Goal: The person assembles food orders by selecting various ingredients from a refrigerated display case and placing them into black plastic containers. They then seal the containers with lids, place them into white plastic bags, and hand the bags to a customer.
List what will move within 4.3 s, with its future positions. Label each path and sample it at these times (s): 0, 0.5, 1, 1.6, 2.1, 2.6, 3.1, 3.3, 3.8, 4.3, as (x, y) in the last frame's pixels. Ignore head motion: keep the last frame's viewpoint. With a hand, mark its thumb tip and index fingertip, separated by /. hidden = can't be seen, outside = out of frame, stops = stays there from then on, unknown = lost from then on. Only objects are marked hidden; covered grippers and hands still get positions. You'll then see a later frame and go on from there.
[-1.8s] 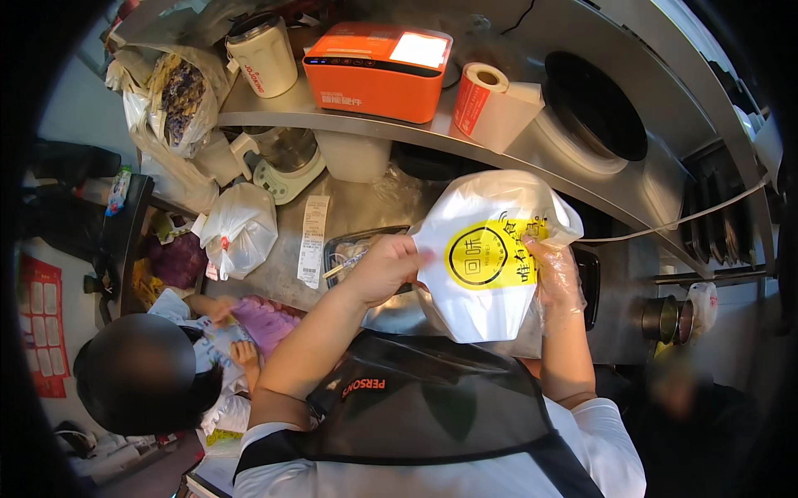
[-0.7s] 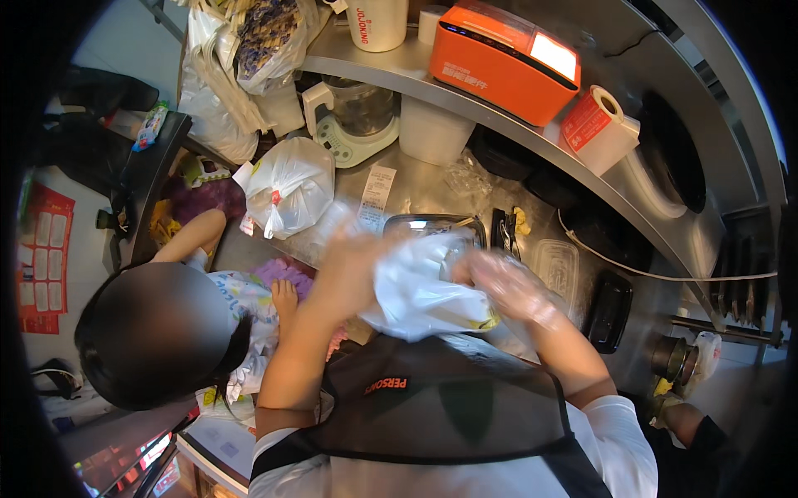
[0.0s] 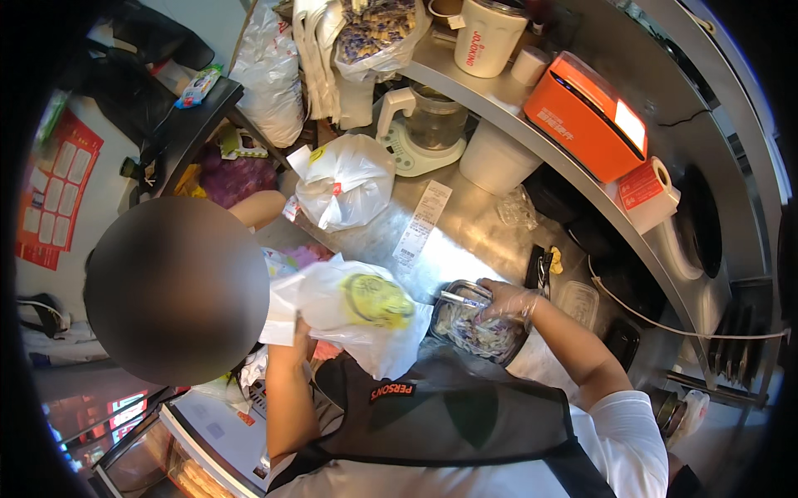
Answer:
white plastic bag with yellow logo: (359, 311) (503, 246) (449, 319) (464, 320) (487, 334) (480, 329) (498, 338) (468, 327) (478, 301) (555, 313)
lidded black container of cooked food: (479, 324) (551, 313) (490, 264) (513, 272) (525, 306) (513, 306) (487, 307) (502, 286) (502, 286) (565, 314)
left hand: (315, 304)/(309, 279) (465, 218)/(474, 215) (428, 306)/(435, 304) (486, 254)/(483, 221) (485, 300)/(490, 284) (490, 306)/(489, 296) (473, 298)/(471, 276) (425, 299)/(410, 280) (445, 250)/(455, 256) (454, 326)/(473, 323)
right hand: (480, 320)/(477, 290) (569, 305)/(545, 290) (490, 276)/(477, 275) (518, 304)/(533, 300) (531, 265)/(532, 260) (514, 292)/(526, 298) (537, 310)/(538, 294) (506, 314)/(514, 267) (454, 302)/(453, 289) (598, 393)/(591, 364)

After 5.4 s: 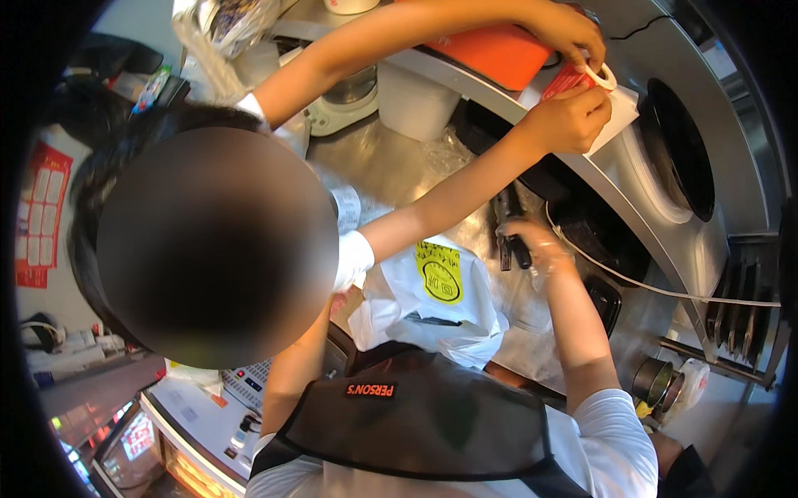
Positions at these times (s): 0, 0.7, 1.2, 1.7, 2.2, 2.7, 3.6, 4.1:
white plastic bag with yellow logo: (430, 301) (416, 285) (409, 276) (429, 291) (436, 294) (440, 296) (422, 275) (421, 269)
white printed order receipt: (345, 209) (415, 318) (415, 313) (431, 321) hidden hidden (393, 309) (393, 299)
black stapler: (514, 237) (432, 349) (419, 327) (550, 259) (500, 240) stops
left hand: (341, 256)/(342, 251) (402, 322)/(409, 330) (407, 317)/(416, 324) (386, 331)/(361, 306) (395, 327)/(379, 304) (397, 277)/(414, 249) (393, 242)/(402, 230) (364, 222)/(362, 213)
right hand: (507, 231)/(501, 222) (500, 322)/(483, 297) (457, 302)/(462, 299) (534, 288)/(534, 234) (538, 268)/(528, 230) (492, 317)/(521, 265) (488, 274)/(481, 247) (467, 318)/(468, 302)

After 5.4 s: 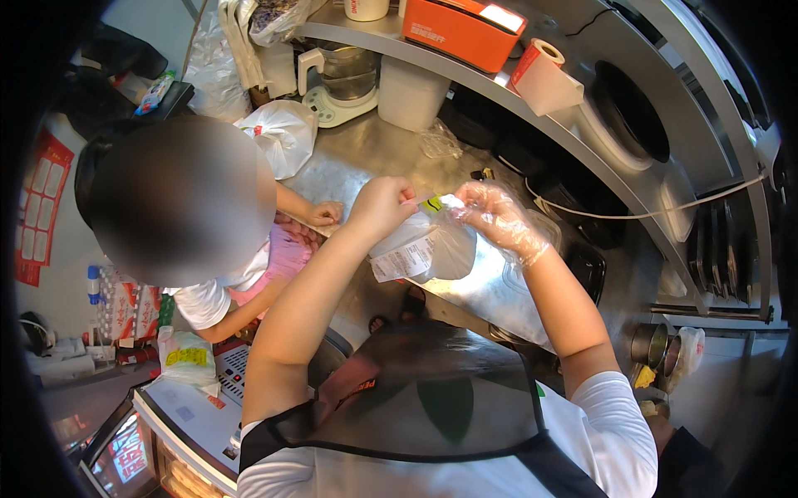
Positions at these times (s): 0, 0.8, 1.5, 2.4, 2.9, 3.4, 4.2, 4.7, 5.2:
white plastic bag with yellow logo: (434, 244) (436, 243) (435, 246) (482, 302) hidden hidden hidden hidden hidden
white printed order receipt: (401, 260) (402, 262) (406, 257) outside hidden hidden hidden hidden hidden
red sealing sticker: hidden hidden (424, 219) outside hidden hidden hidden hidden hidden
left hand: (413, 210)/(407, 200) (426, 234)/(440, 223) (433, 219)/(432, 218) (465, 228)/(478, 223) (522, 459)/(527, 457) outside outside outside outside
right hand: (454, 218)/(455, 212) (435, 185)/(441, 191) (430, 195)/(435, 199) (548, 418)/(553, 401) unknown

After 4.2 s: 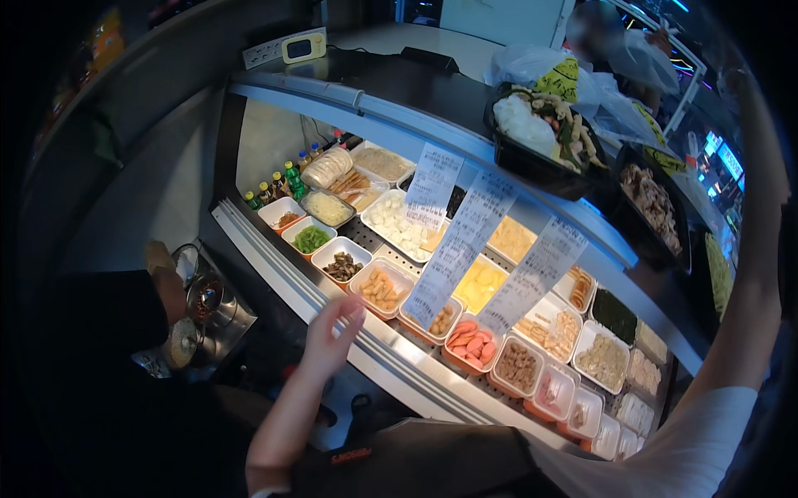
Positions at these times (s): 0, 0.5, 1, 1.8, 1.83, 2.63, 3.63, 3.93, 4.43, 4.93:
short order ticket: (431, 187) (396, 184) (272, 130) (271, 109) (270, 111) (259, 118) stops
long order ticket: (459, 249) (459, 249) (459, 249) (459, 249) (459, 249) (344, 207) (289, 136) (275, 151) stops
medium-length order ticket: (534, 274) (534, 274) (534, 274) (534, 274) (534, 274) (534, 274) (534, 274) (534, 274) (435, 244) (409, 256)
black tray of mixed vegetables and noodles: (545, 139) (545, 139) (545, 139) (545, 139) (545, 139) (511, 117) (291, 56) stops
black tray of sliced meat: (651, 208) (651, 208) (651, 208) (651, 208) (651, 208) (651, 208) (651, 208) (651, 208) (571, 142) (339, 69)
left hand: (361, 318)/(359, 302) (401, 184)/(393, 169) (265, 131)/(275, 117) (264, 107)/(270, 97) (264, 109)/(269, 98) (361, 193)/(363, 165) (277, 148)/(277, 134) (464, 261)/(474, 233) (445, 221)/(460, 205) (417, 221)/(432, 203)

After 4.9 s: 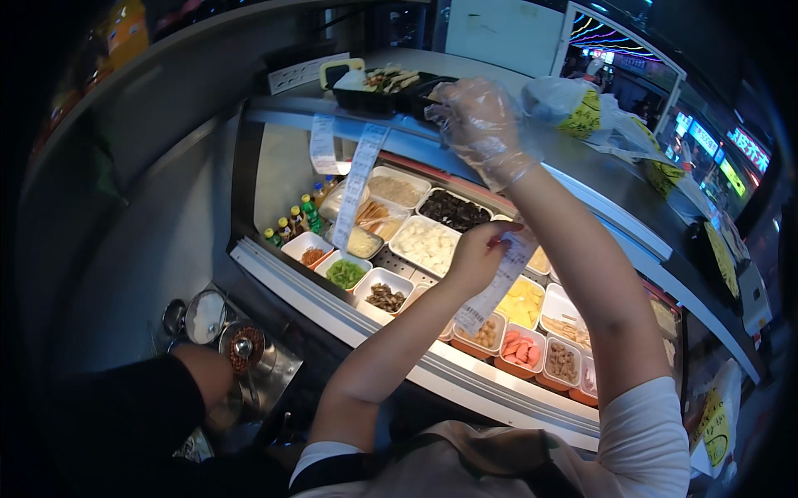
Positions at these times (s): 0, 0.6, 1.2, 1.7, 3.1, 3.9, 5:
medium-length order ticket: (499, 276) (501, 252) (548, 208) (513, 238) (513, 238) (513, 238) hidden
black tray of sliced meat: (430, 100) (455, 95) (455, 95) (455, 95) (455, 95) hidden hidden
black tray of pale yellow strips: (717, 261) (717, 261) (717, 261) hidden (550, 127) (601, 182) hidden
knotted white plastic bag with red seal: (711, 423) (711, 423) (711, 423) (710, 222) (629, 131) hidden hidden
left hand: (505, 245)/(517, 227) (506, 227)/(514, 210) (585, 240)/(592, 189) (674, 248)/(686, 237) (427, 254)/(433, 232) outside unknown
right hand: (441, 112)/(440, 99) (602, 179)/(613, 152) (522, 274)/(564, 218) (718, 75)/(715, 84) (603, 138)/(590, 148) (621, 326)/(599, 266) unknown

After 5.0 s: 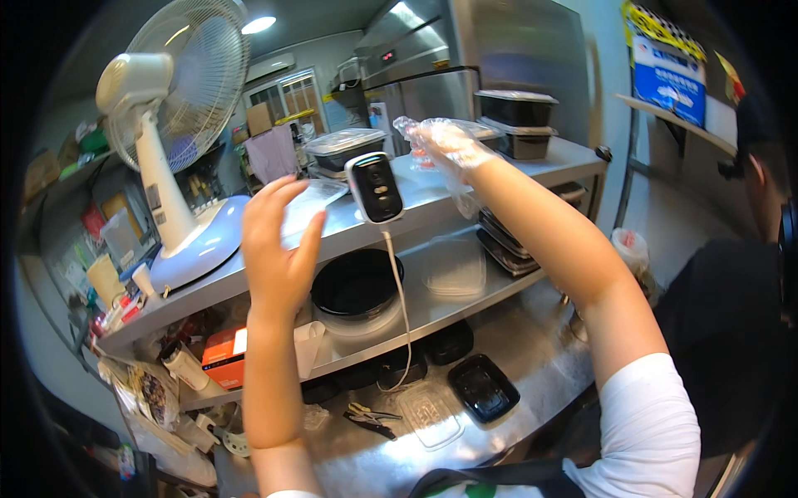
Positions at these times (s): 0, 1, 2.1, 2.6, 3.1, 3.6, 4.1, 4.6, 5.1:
black container of raw chicken: (468, 143) (512, 243) outside (458, 484) (424, 469) (353, 441) (343, 477) (325, 467) (325, 464)
clear plastic lid: (464, 128) (511, 234) outside (458, 480) (410, 457) (324, 411) (267, 223) hidden hidden
clear plastic lid: (454, 268) (454, 268) (454, 268) (454, 268) (454, 268) (454, 268) (457, 277) (460, 286) (489, 348)
left hand: (314, 219)/(297, 190) (465, 356)/(475, 281) (542, 473)/(561, 470) (455, 443)/(476, 442) (414, 430)/(436, 429) (325, 428)/(343, 416) (297, 476)/(323, 450) (295, 459)/(299, 457) (455, 455)/(445, 422)
right hand: (408, 129)/(408, 142) (606, 241)/(589, 238) (573, 466)/(575, 450) (460, 434)/(498, 421) (376, 428)/(398, 405) (377, 419)/(389, 379) (291, 221)/(269, 195) (462, 311)/(470, 281) (524, 370)/(533, 365)

